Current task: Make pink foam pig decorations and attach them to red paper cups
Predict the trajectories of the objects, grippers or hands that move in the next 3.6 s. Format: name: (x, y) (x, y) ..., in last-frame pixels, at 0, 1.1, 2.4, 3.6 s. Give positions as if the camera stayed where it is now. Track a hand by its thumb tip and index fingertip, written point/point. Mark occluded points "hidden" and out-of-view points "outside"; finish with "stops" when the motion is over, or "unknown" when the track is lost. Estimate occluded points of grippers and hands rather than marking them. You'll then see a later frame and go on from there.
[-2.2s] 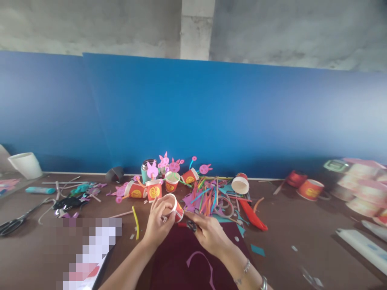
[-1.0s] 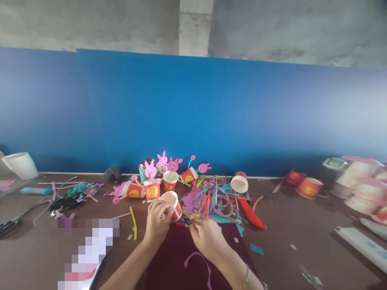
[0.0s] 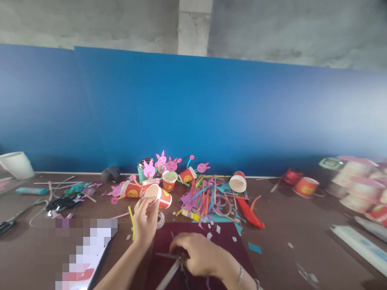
red paper cup: (158, 197) (174, 208) (174, 207) (173, 204)
black-handled scissors: (180, 259) (195, 224) (199, 229) (202, 229)
left hand: (157, 202)/(157, 202) (174, 211)/(175, 214) (176, 211)/(181, 214) (176, 211)/(181, 213)
right hand: (189, 259)/(172, 252) (189, 221)/(181, 213) (188, 217)/(182, 229) (186, 218)/(179, 231)

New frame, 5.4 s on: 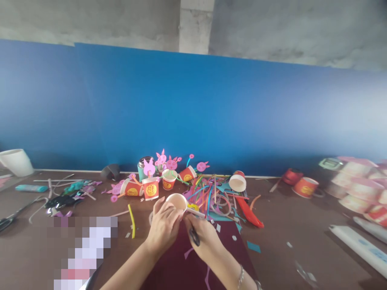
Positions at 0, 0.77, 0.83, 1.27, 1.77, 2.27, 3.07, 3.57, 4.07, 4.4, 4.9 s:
red paper cup: (177, 205) (180, 207) (179, 205) (180, 204) (180, 203) (180, 206) (174, 205) (187, 218) (174, 210) (176, 205) (175, 205)
black-handled scissors: (193, 233) (203, 226) (203, 226) (197, 229) (202, 227) (207, 225) (201, 226) (207, 216) (199, 231) stops
left hand: (179, 213)/(185, 216) (181, 212)/(172, 194) (181, 212)/(172, 196) (179, 211)/(175, 197) (177, 212)/(171, 197) (179, 216)/(171, 193) (166, 201)/(166, 190) (184, 230)/(185, 202) (175, 211)/(172, 202) (175, 210)/(176, 211) (175, 210)/(170, 218)
right hand: (186, 218)/(184, 227) (192, 209)/(185, 220) (192, 209)/(185, 221) (193, 215)/(192, 224) unknown

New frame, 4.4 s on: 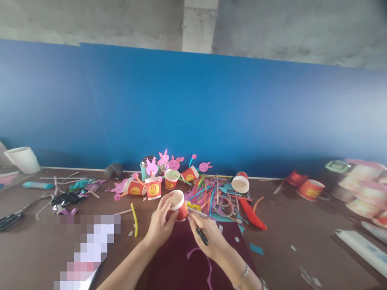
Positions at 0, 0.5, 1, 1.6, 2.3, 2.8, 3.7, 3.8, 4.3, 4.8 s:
left hand: (177, 210)/(178, 211) (177, 210)/(172, 218) (177, 210)/(173, 219) (178, 212)/(178, 221) (176, 210)/(177, 216) (176, 211)/(178, 214) (176, 212)/(181, 213) (176, 212)/(181, 213) (181, 214)/(184, 218) (178, 213)/(181, 199)
right hand: (190, 217)/(185, 220) (189, 219)/(185, 222) (190, 219)/(185, 223) (190, 217)/(182, 229) (189, 217)/(184, 228) unknown

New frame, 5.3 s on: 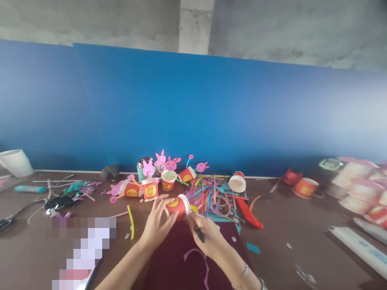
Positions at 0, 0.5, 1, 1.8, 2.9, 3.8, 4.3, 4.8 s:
red paper cup: (178, 207) (165, 198) (177, 210) (169, 202) (170, 205) (173, 207) (174, 210) (169, 206)
black-handled scissors: (198, 232) (193, 238) (188, 232) stops
wooden stick: hidden hidden (215, 187) (210, 189) (216, 200) (228, 187) (205, 187) (192, 206)
left hand: (174, 212)/(174, 202) (163, 201)/(157, 193) (167, 202)/(173, 204) (161, 198)/(172, 201) (168, 204)/(176, 209) (172, 207)/(179, 209) (175, 210)/(174, 201) (176, 209)/(169, 197)
right hand: (188, 216)/(188, 227) (198, 232)/(188, 210) (216, 197)/(217, 193) (235, 174)/(226, 182) (215, 190)/(214, 189) (241, 181)/(239, 181) (212, 190)/(206, 188) (198, 207)/(198, 218)

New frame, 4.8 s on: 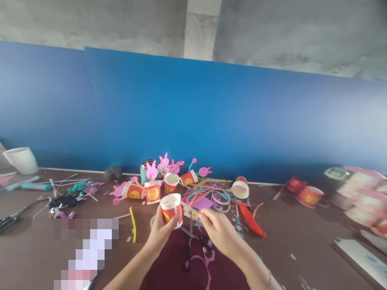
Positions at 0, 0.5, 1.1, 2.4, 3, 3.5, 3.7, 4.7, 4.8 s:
red paper cup: (172, 210) (179, 216) (186, 225) (165, 204) (167, 209) (175, 212) (177, 213) (168, 207) (168, 207)
wooden stick: (195, 211) (200, 202) (200, 196) (189, 222) (198, 208) (211, 212) (206, 212) (201, 215) (201, 215)
left hand: (178, 214)/(172, 200) (184, 227)/(179, 203) (185, 239)/(187, 210) (173, 210)/(165, 198) (179, 215)/(171, 201) unknown
right hand: (201, 212)/(201, 224) (213, 199)/(201, 201) (198, 205)/(196, 215) (200, 234)/(206, 253) (209, 203)/(205, 205) (215, 210)/(208, 213) (217, 204)/(212, 210) (215, 214)/(206, 216) (215, 216)/(205, 217)

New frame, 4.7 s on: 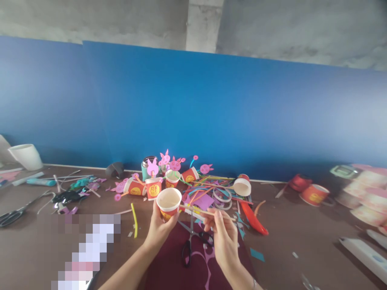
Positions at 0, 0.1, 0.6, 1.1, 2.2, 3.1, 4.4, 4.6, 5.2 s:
red paper cup: (169, 204) (169, 204) (168, 204) (182, 214) (177, 209) (181, 212) (182, 211) (185, 214) (199, 237)
wooden stick: (202, 212) (202, 212) (203, 213) (196, 217) (215, 236) (192, 214) (188, 209) (186, 207) (203, 239)
left hand: (177, 209)/(167, 194) (177, 209)/(167, 195) (177, 210)/(170, 196) (193, 226)/(190, 213) (186, 221)/(179, 202) (185, 223)/(182, 204) (186, 221)/(180, 204) (189, 223)/(184, 205) (203, 263)/(202, 226)
right hand: (216, 212)/(207, 213) (216, 213)/(206, 214) (214, 213)/(205, 213) (201, 220)/(192, 218) (201, 203)/(199, 212) (198, 218)/(196, 229) (204, 224)/(208, 229) (198, 224)/(206, 237) (192, 199)/(200, 210)

